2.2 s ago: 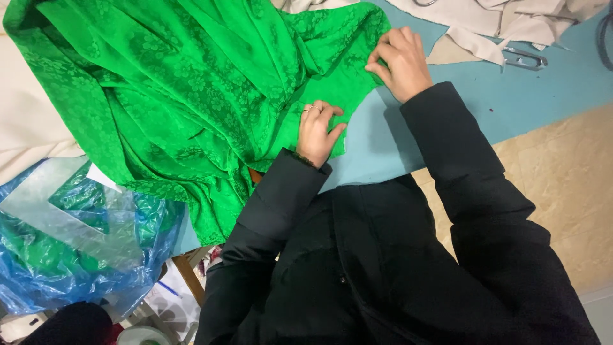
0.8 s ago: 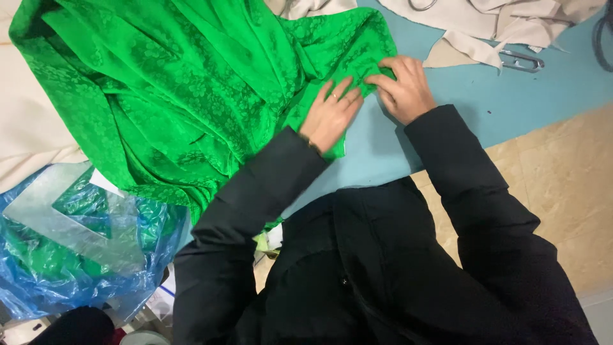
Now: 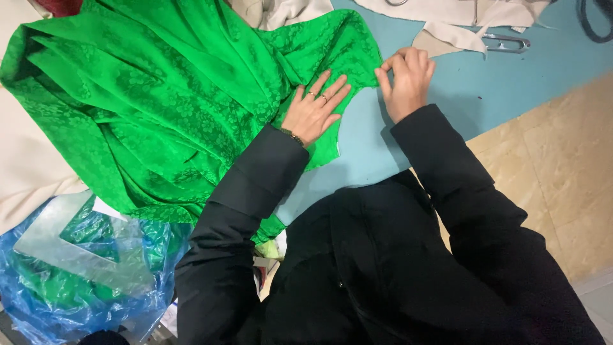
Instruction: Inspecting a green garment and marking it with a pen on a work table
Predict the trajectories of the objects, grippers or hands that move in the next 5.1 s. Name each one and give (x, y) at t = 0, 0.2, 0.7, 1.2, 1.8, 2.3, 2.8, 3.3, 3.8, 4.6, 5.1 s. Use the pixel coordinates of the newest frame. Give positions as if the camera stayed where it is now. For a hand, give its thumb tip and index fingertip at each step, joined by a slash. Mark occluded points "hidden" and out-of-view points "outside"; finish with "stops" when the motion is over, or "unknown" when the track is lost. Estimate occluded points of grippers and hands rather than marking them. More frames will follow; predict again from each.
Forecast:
left hand: (338, 115)/(350, 86) (338, 116)/(352, 89) (339, 115)/(351, 85) (338, 113)/(353, 87) (339, 114)/(354, 88) (339, 113)/(354, 88) (339, 113)/(354, 88) (339, 114)/(354, 88) (343, 113)/(351, 91) (374, 79)/(373, 80) (349, 62)/(351, 65)
right hand: (377, 67)/(386, 69) (373, 74)/(387, 69) (378, 65)/(386, 68) (403, 66)/(398, 61) (379, 77)/(385, 78) (381, 76)/(388, 71) (385, 73)/(390, 68) (388, 76)/(382, 72) (398, 75)/(382, 75) (403, 74)/(392, 68) (369, 59)/(363, 46)

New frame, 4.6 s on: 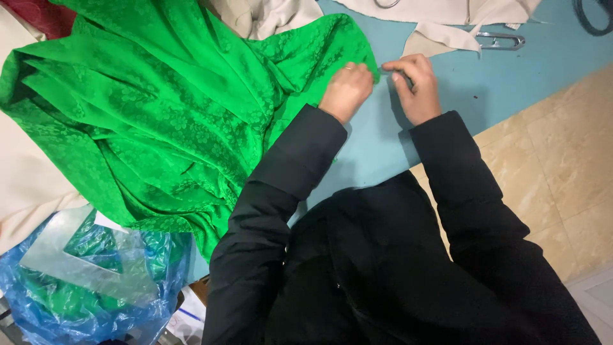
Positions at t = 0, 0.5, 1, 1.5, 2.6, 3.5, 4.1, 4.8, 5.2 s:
left hand: (367, 79)/(366, 79) (341, 62)/(343, 65) (348, 68)/(343, 62) (345, 73)/(342, 68) (344, 70)/(344, 77) (320, 72)/(327, 70) (338, 92)/(334, 90) (347, 103)/(340, 87) (337, 94)/(337, 93)
right hand: (395, 72)/(383, 68) (359, 60)/(353, 47) (353, 56)/(350, 55) (363, 59)/(365, 56) (361, 82)/(372, 70) (371, 82)/(378, 69) (365, 72)/(360, 67) (378, 60)/(367, 58) (358, 105)/(357, 77)

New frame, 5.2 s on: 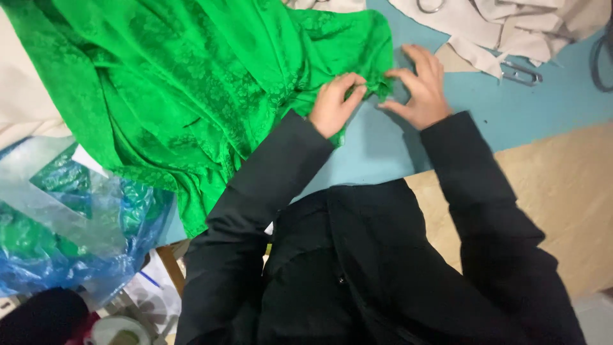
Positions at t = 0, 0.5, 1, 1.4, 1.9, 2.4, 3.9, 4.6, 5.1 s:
green patterned garment: (206, 75) (204, 113) stops
left hand: (363, 89)/(363, 88) (324, 119)/(323, 106) (323, 119)/(318, 108) (323, 121)/(314, 112) (326, 124)/(308, 123) (321, 117)/(323, 109) (331, 123)/(323, 114) (328, 122)/(320, 118) (326, 120)/(313, 104)
right hand: (381, 105)/(387, 77) (369, 94)/(370, 79) (363, 100)/(362, 92) (338, 129)/(343, 110) (350, 117)/(358, 111) (352, 107)/(358, 102) (360, 98)/(365, 96) (362, 100)/(367, 98) (363, 102)/(372, 98)

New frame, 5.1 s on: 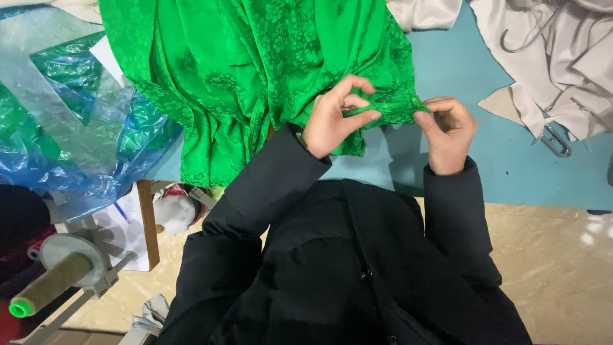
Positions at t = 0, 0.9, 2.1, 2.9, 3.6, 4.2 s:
left hand: (379, 117)/(374, 96) (377, 115)/(377, 107) (377, 126)/(376, 111) (376, 137)/(377, 114) (378, 129)/(381, 105) (379, 126)/(389, 105)
right hand: (415, 112)/(424, 111) (415, 114)/(417, 111) (406, 136)/(416, 128) (416, 127)/(421, 124) stops

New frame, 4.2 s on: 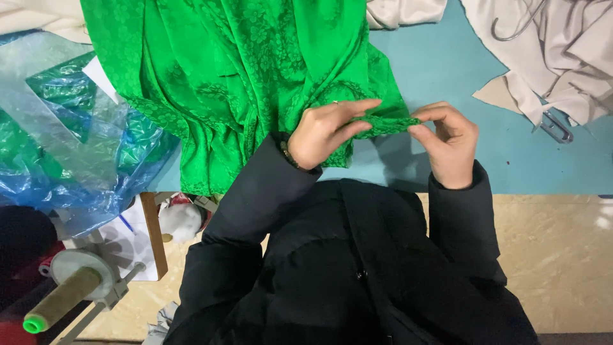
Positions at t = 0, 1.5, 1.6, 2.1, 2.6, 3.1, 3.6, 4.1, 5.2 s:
green patterned garment: (240, 71) (241, 72) (241, 72) (240, 71) (239, 72) (239, 71) (239, 70) (240, 70) (244, 57)
left hand: (369, 124)/(378, 103) (371, 125)/(373, 110) (371, 125)/(371, 112) (370, 124)/(371, 125) (369, 125)/(366, 127) (368, 127)/(365, 130) (370, 123)/(373, 110) (368, 127)/(368, 115) (360, 119)/(360, 113)

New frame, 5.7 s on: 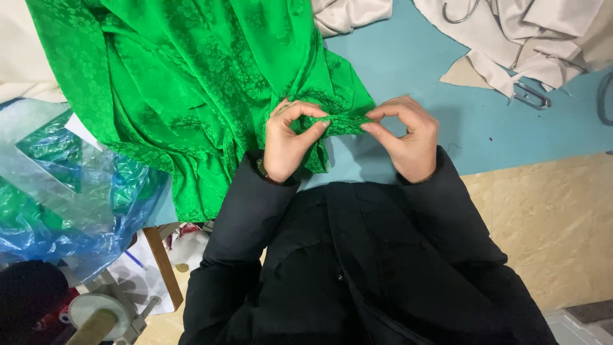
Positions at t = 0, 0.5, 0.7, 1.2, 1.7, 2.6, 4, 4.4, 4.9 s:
green patterned garment: (206, 86) (206, 97) (206, 98) (206, 99) (207, 100) (214, 109) (261, 108) (251, 107) (249, 104)
left hand: (328, 122)/(325, 118) (334, 130)/(334, 132) (334, 136)/(333, 135) (336, 138)/(335, 136) (343, 137)/(343, 131) (348, 147)/(345, 135) (246, 130)/(241, 138) (334, 110)/(330, 103) (358, 80)/(350, 63)
right hand: (362, 121)/(370, 115) (376, 128)/(383, 123) (383, 130)/(389, 125) (382, 125)/(387, 122) (338, 146)/(341, 122) (354, 143)/(354, 138) (483, 62)/(480, 50) (426, 65)/(425, 62) (424, 67)/(423, 63)

